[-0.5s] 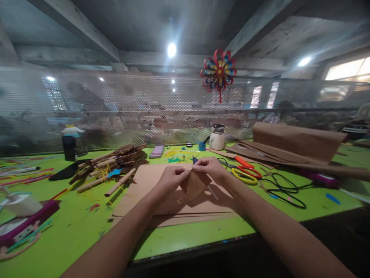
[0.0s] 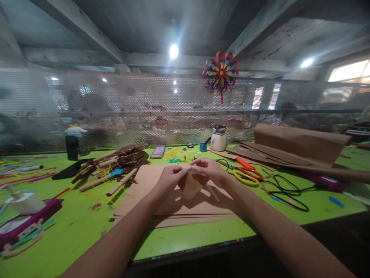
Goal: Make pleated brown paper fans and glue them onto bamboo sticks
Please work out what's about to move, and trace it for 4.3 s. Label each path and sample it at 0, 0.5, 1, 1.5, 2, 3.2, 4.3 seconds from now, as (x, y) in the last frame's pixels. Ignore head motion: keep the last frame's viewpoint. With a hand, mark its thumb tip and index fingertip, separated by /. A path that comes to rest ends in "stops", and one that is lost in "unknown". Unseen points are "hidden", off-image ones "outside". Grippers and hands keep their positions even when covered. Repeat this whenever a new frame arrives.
small folded brown paper piece: (193, 184) (197, 184) (198, 184) (200, 192) (200, 187) (189, 190) (193, 193)
left hand: (191, 170)/(190, 178) (191, 174)/(193, 180) (193, 177)/(192, 186) (194, 182)/(189, 192) (192, 180)/(189, 188) (189, 178)/(180, 186) (194, 178)/(188, 183)
right hand: (193, 168)/(192, 166) (196, 166)/(197, 170) (196, 165)/(199, 169) (194, 178)/(198, 177) (198, 174)/(199, 173) (201, 167)/(198, 171) (190, 181)/(194, 184)

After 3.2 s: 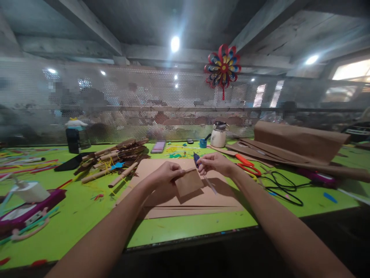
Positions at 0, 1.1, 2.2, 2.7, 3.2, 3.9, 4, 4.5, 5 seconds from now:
small folded brown paper piece: (188, 183) (192, 186) (190, 176) stops
left hand: (189, 172)/(180, 180) (194, 172)/(188, 177) (190, 167)/(189, 164) (186, 164)/(191, 166) (192, 167)/(186, 179) (191, 168)/(191, 173) (191, 167)/(191, 174) (190, 166)/(190, 173) (190, 165)/(187, 175)
right hand: (201, 162)/(197, 165) (190, 175)/(193, 178) (194, 168)/(193, 162) (194, 170)/(193, 167) (196, 169)/(193, 166) (195, 167)/(195, 166) (194, 167)/(194, 167) (194, 167)/(193, 166) (195, 165)/(194, 166)

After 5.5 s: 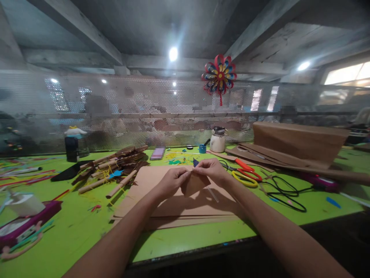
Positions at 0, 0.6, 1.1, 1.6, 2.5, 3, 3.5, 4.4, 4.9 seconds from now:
small folded brown paper piece: (195, 184) (197, 182) (197, 182) (193, 179) (193, 195) (191, 182) (188, 201) stops
left hand: (193, 173)/(187, 185) (192, 175)/(186, 180) (191, 174)/(188, 180) (186, 173)/(185, 175) (193, 176)/(191, 182) (188, 172)/(187, 174) (186, 192)/(185, 196) (187, 197)/(183, 200) (184, 194)/(183, 198)
right hand: (195, 170)/(196, 173) (199, 166)/(202, 173) (195, 170)/(197, 173) (200, 166)/(193, 163) (192, 182)/(195, 187) (194, 174)/(194, 174) (191, 194)/(192, 196) (197, 196)/(198, 197) (197, 198)/(199, 197)

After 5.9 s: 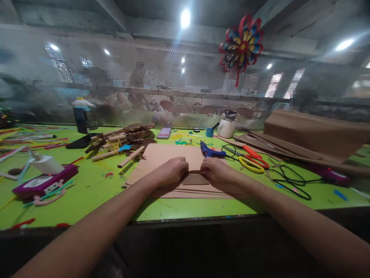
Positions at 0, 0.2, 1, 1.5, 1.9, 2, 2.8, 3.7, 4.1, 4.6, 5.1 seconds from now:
small folded brown paper piece: (195, 178) (194, 178) (191, 176) (194, 175) (196, 171) (196, 171) (197, 171) (198, 169) (197, 171) (197, 171) (198, 174)
left hand: (186, 173)/(187, 176) (187, 174)/(186, 176) (192, 165)/(186, 174) (196, 169)/(194, 175) (195, 165)/(197, 168) (195, 165)/(198, 167) (193, 164)/(197, 166) (197, 162)/(199, 165) (199, 163)/(194, 174) (199, 165)/(197, 172) (194, 167)/(190, 174)
right hand: (204, 172)/(203, 175) (204, 174)/(205, 177) (202, 173)/(202, 174) (198, 168)/(197, 165) (200, 165)/(201, 166) (201, 165)/(202, 165) (202, 164)/(201, 164) (207, 157)/(207, 162) (204, 158)/(205, 164) (200, 162)/(202, 166) (204, 159)/(208, 169)

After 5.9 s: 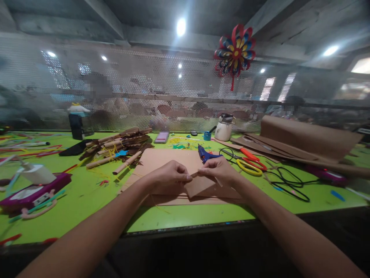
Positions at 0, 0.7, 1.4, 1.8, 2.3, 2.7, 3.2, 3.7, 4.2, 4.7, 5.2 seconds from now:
small folded brown paper piece: (200, 185) (195, 180) (192, 183) (193, 189) (192, 184) (193, 185) (192, 183) (191, 183) (192, 182) (191, 181) (191, 179)
left hand: (194, 180)/(188, 185) (187, 176)/(180, 180) (188, 164)/(191, 169) (190, 178)/(187, 184) (188, 176)/(186, 181) (188, 177)/(187, 183) (190, 176)/(190, 178) (189, 176)/(188, 180) (187, 179)/(184, 183) (189, 181)/(187, 186) (189, 170)/(184, 179)
right hand: (199, 172)/(203, 176) (206, 164)/(198, 163) (196, 178)/(200, 184) (192, 180)/(196, 184) (195, 177)/(196, 181) (196, 179)/(196, 181) (197, 177)/(195, 180) (194, 182)/(200, 183) (199, 182)/(201, 183) (199, 182)/(201, 183) (201, 178)/(202, 179)

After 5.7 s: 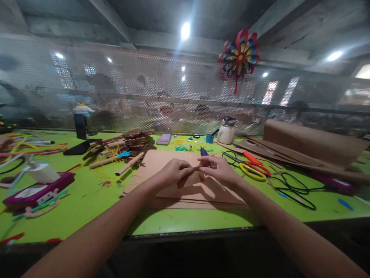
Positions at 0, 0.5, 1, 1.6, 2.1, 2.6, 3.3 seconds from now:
small folded brown paper piece: (193, 176) (196, 176) (197, 178) (198, 179) (201, 176) (197, 186) (195, 187)
left hand: (196, 170)/(189, 181) (197, 171)/(197, 174) (194, 174)/(188, 183) (194, 176)/(187, 185) (195, 172)/(190, 182) (193, 167)/(195, 175) (194, 181)/(194, 184)
right hand: (201, 170)/(197, 162) (200, 170)/(200, 172) (203, 166)/(206, 173) (202, 169)/(203, 175) (209, 173)/(200, 162) (202, 180)/(202, 181) (199, 182)/(198, 183)

